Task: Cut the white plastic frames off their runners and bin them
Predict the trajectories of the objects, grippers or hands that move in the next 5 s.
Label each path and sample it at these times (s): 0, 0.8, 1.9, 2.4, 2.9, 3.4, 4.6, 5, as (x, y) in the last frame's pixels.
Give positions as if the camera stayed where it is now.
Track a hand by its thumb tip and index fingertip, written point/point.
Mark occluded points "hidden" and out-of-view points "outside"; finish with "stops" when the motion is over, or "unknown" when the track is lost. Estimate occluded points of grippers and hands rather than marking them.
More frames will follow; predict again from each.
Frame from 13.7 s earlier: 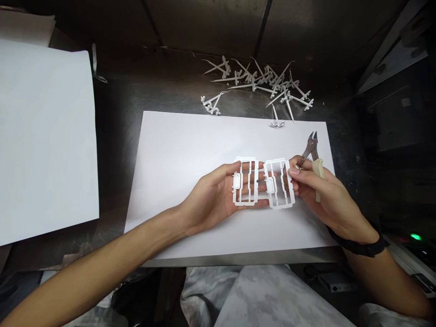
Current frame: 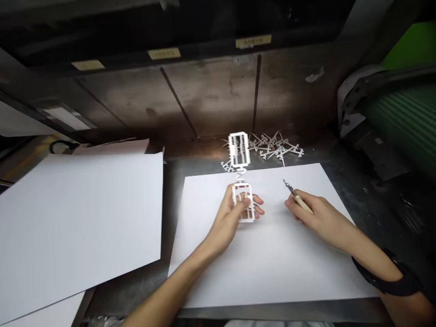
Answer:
side cutters with cream handles: (297, 197) (293, 207) (292, 207) (291, 209) (288, 210) (295, 202) (295, 199) (306, 204)
white plastic frame: (243, 203) (248, 214) (245, 215) (252, 218) (252, 222) (253, 224) (253, 213) (253, 215)
white plastic frame: (239, 149) (248, 164) (250, 159) (248, 160) (255, 162) (268, 166) (256, 160) (260, 161)
white S-shaped plastic runner: (240, 175) (249, 184) (248, 184) (251, 187) (254, 192) (262, 191) (255, 185) (257, 188)
left hand: (251, 196)/(249, 192) (242, 192)/(267, 201) (238, 191)/(264, 208) (242, 196)/(273, 209) (243, 195)/(273, 217) (260, 203)/(259, 212) (242, 192)/(268, 199) (248, 196)/(268, 204)
right hand: (283, 202)/(296, 215) (278, 210)/(287, 222) (277, 213)/(288, 223) (277, 213)/(288, 224) (275, 211)/(286, 224) (280, 206)/(289, 215) stops

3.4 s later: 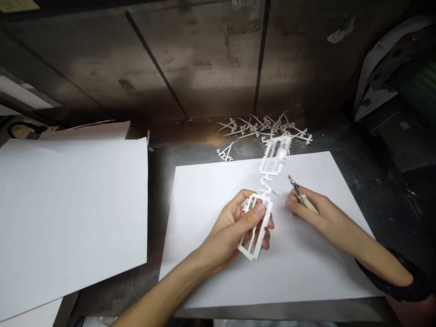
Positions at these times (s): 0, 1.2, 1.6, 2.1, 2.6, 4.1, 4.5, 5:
side cutters with cream handles: (302, 196) (304, 194) (319, 200) (301, 213) (298, 211) (301, 222) (301, 216) (303, 196)
white plastic frame: (255, 226) (255, 211) (255, 214) (253, 205) (255, 208) (258, 215) (255, 212) (215, 182)
white plastic frame: (275, 154) (260, 146) (265, 148) (296, 150) (308, 163) (305, 182) (270, 187) (270, 187)
white S-shaped plastic runner: (266, 185) (257, 177) (259, 180) (270, 183) (277, 191) (280, 203) (267, 202) (244, 196)
left hand: (265, 202)/(262, 210) (241, 186)/(272, 195) (249, 191)/(273, 200) (268, 205)/(267, 208) (269, 208)/(271, 216) (274, 221)/(272, 229) (275, 213)/(271, 224) (231, 175)/(224, 174)
right hand: (285, 200)/(293, 210) (286, 199)/(292, 211) (290, 200)/(297, 211) (289, 217)/(296, 221) (290, 217)/(286, 218) (283, 227)/(301, 240) (284, 219)/(307, 235) (289, 199)/(295, 205)

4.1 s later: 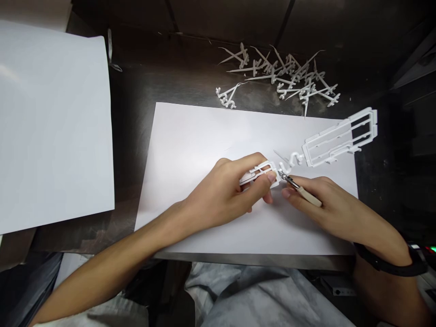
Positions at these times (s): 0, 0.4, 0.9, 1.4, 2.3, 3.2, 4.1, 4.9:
side cutters with cream handles: (300, 189) (302, 182) (309, 163) (306, 166) (312, 181) (329, 158) (335, 155) (322, 156)
white plastic frame: (258, 174) (256, 170) (209, 119) (205, 121) (244, 163) (259, 177) (256, 176) (254, 177)
white plastic frame: (340, 137) (283, 141) (283, 141) (237, 121) (265, 195) (279, 187) (279, 184) (278, 188)
white S-shaped plastic runner: (290, 163) (274, 160) (245, 149) (218, 140) (283, 172) (302, 153) (297, 145) (289, 150)
left hand: (277, 183)/(273, 192) (282, 174)/(272, 186) (235, 111)/(224, 110) (223, 125)/(213, 127) (259, 143)/(264, 150) (283, 181)/(295, 170) (277, 181)/(290, 171) (277, 176)/(285, 172)
right hand: (279, 191)/(293, 206) (283, 184)/(301, 202) (292, 164)/(296, 172) (292, 168)/(289, 167) (280, 186)/(286, 186) (298, 168)/(299, 171) (303, 161)/(300, 170) (299, 162)/(297, 176)

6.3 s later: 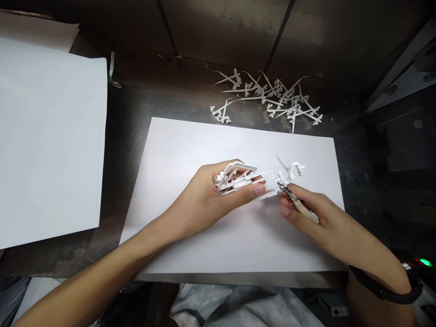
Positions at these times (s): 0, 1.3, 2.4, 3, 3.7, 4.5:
side cutters with cream handles: (297, 202) (295, 202) (302, 205) (302, 206) (294, 199) (320, 179)
white plastic frame: (235, 173) (238, 175) (243, 193) (243, 187) (240, 175) (250, 191)
white plastic frame: (253, 185) (255, 188) (263, 195) (259, 192) (253, 185) (269, 193)
white S-shaped plastic runner: (290, 172) (288, 177) (306, 193) (300, 187) (292, 178) (296, 144)
left hand: (264, 188)/(265, 187) (270, 194)/(261, 195) (267, 202)/(269, 195) (269, 199)/(266, 192) (269, 193)/(260, 187) (266, 178)/(281, 187)
right hand: (275, 214)/(283, 215) (278, 210)/(283, 219) (294, 206)/(302, 210) (290, 206)/(297, 214) (284, 202)/(295, 215) (286, 186)/(290, 196)

